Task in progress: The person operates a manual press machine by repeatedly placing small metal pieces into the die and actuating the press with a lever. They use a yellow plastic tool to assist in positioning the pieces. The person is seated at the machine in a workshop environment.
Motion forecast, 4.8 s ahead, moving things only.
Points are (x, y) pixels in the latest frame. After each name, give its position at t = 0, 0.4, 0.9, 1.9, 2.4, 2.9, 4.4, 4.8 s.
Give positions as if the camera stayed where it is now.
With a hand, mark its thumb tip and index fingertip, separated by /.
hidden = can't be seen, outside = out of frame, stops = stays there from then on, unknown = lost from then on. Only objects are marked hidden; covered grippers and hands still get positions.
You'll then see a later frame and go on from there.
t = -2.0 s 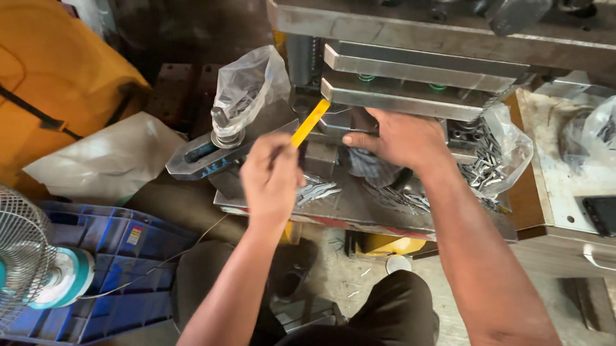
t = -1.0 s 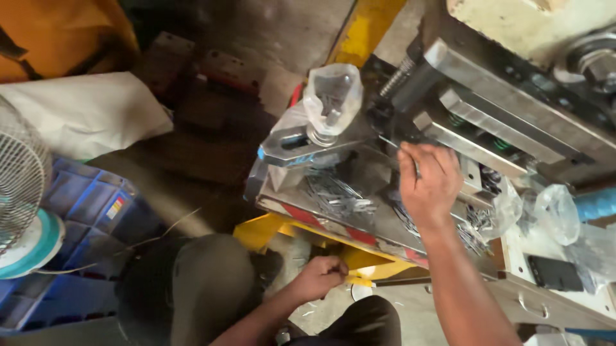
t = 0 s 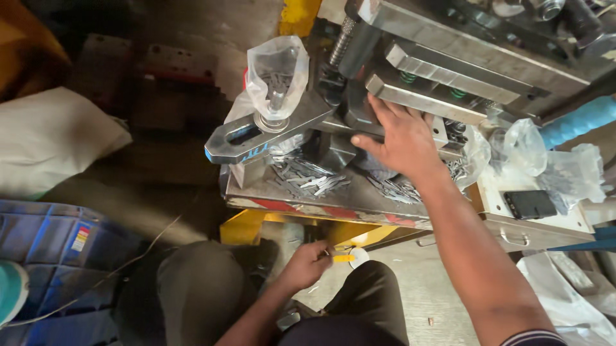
left hand: (334, 258)/(334, 253) (334, 256)/(334, 253) (333, 256)/(333, 253) (334, 257)/(334, 255) (332, 262)/(332, 256) (335, 270)/(336, 266) (333, 266)/(334, 262) (334, 263)/(335, 259)
right hand: (355, 142)/(373, 96) (374, 126)/(376, 123) (372, 127)/(377, 112) (364, 128)/(385, 82) (378, 146)/(391, 120) (347, 218)/(356, 195) (372, 120)/(391, 92) (360, 123)/(383, 88)

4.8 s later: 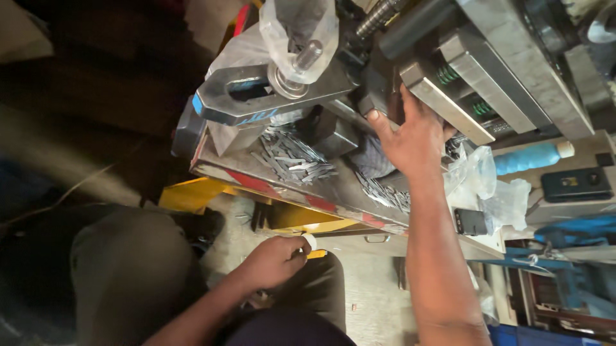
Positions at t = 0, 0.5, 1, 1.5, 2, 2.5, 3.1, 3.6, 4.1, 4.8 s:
yellow plastic utility knife: (314, 255) (313, 254) (313, 251) (314, 253) (306, 278) (302, 289) (302, 285) (302, 283) (386, 131) (381, 114)
left hand: (304, 259)/(305, 254) (303, 261)/(304, 255) (303, 260)/(305, 253) (305, 256)/(307, 251) (303, 280)/(303, 274) (294, 291)/(294, 285) (294, 289)/(294, 283) (286, 282)/(288, 276) (359, 141)/(364, 141) (366, 116)/(368, 111)
right hand: (370, 116)/(404, 85) (368, 139)/(405, 87) (374, 132)/(409, 91) (374, 131)/(414, 88) (343, 221)/(352, 208) (326, 227)/(339, 209) (338, 221)/(346, 210) (351, 207)/(357, 203) (360, 213)/(370, 216) (366, 219)/(373, 211)

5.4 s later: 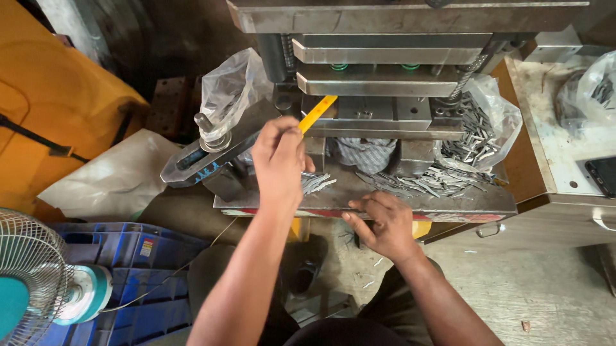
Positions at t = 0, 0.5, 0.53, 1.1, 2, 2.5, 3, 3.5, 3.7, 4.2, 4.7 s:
yellow plastic utility knife: (314, 115) (310, 104) (310, 105) (313, 113) (326, 248) (323, 232) (325, 234) (321, 237) (325, 243) stops
small thin metal strip: hidden hidden hidden hidden hidden hidden (250, 120) (247, 125) (263, 118) (302, 102) (294, 100)
left hand: (296, 132)/(300, 128) (293, 109)/(295, 106) (294, 110)/(296, 107) (297, 122)/(296, 118) (311, 244)/(316, 241) (317, 226)/(322, 228) (320, 229)/(323, 229) (316, 233)/(320, 231) (321, 238)/(325, 235) (320, 241)/(325, 237) (323, 243)/(328, 240)
right hand: (346, 216)/(354, 205) (346, 216)/(355, 205) (346, 216)/(355, 205) (345, 216)/(353, 206) (310, 151)/(324, 105) (297, 134)/(297, 95) (255, 119)/(251, 116) (253, 122)/(249, 109) (280, 131)/(284, 111) (307, 119)/(306, 114) (299, 126)/(301, 98)

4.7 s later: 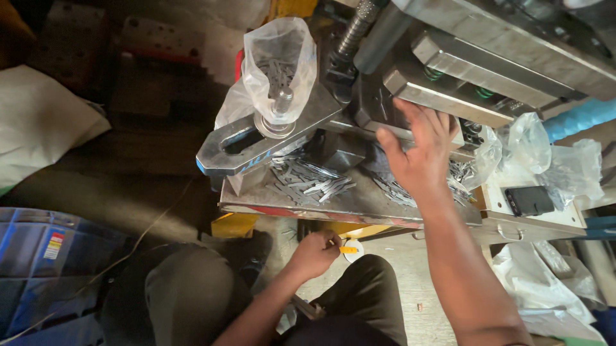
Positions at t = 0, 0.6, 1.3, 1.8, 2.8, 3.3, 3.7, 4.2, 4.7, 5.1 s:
small flat metal strip: hidden hidden hidden hidden hidden (372, 205) (412, 114) hidden hidden hidden
left hand: (340, 247)/(341, 244) (339, 246)/(340, 243) (340, 245)/(341, 241) (339, 253)/(338, 250) (340, 260)/(339, 258) (340, 262)/(339, 259) (339, 256)/(341, 251) stops
right hand: (378, 131)/(394, 104) (378, 137)/(404, 84) (376, 133)/(402, 83) (379, 191)/(387, 180) (346, 226)/(360, 205) (382, 216)/(382, 212) (402, 150)/(418, 126) (382, 118)/(401, 93) (379, 114)/(401, 83) (387, 121)/(413, 80)

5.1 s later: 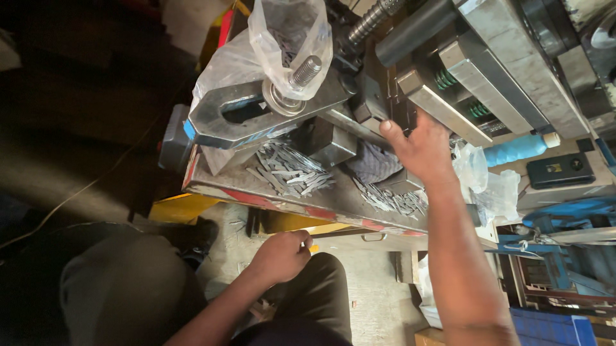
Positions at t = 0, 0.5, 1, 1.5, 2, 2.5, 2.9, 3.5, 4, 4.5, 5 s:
yellow plastic utility knife: (313, 249) (321, 253) (330, 242) (429, 141) (417, 134) (409, 129) (408, 130) (417, 134) (310, 265) (300, 264) (299, 264)
left hand: (305, 253)/(306, 246) (314, 258)/(315, 252) (308, 245)/(312, 243) (422, 142)/(425, 139) (405, 137)/(410, 135) (400, 127)/(403, 125) (400, 129)/(404, 126) (406, 135)/(410, 134) (290, 266)/(292, 265) stops
right hand: (381, 124)/(411, 89) (366, 137)/(399, 98) (399, 200)/(417, 182) (388, 230)/(388, 222) (391, 234)/(393, 222) (391, 233)/(393, 221) (391, 234)/(393, 222) (387, 233)/(389, 221) (425, 207)/(460, 169) (400, 157)/(436, 119) (410, 170)/(449, 135)

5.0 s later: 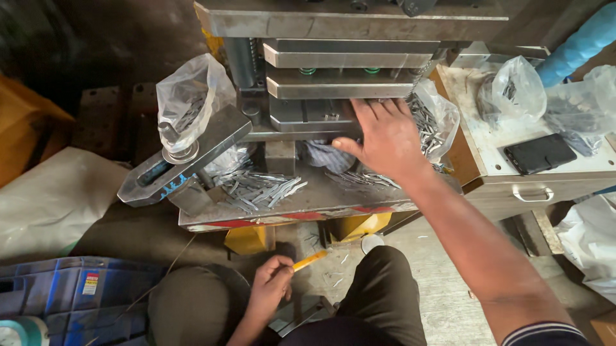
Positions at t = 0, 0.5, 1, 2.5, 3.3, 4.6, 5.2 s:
yellow plastic utility knife: (306, 261) (308, 262) (309, 262) (305, 227) (336, 111) (323, 246) (318, 248)
left hand: (293, 266)/(296, 265) (294, 267)/(296, 268) (294, 268)/(296, 266) (286, 247)/(287, 237) (321, 118)/(323, 115) (316, 248)/(318, 247) (310, 252)/(314, 249)
right hand: (334, 145)/(356, 94) (382, 137)/(403, 106) (381, 126)/(388, 115) (428, 166)/(435, 156) (419, 172)/(424, 162) (323, 126)/(347, 85) (327, 108)/(343, 78)

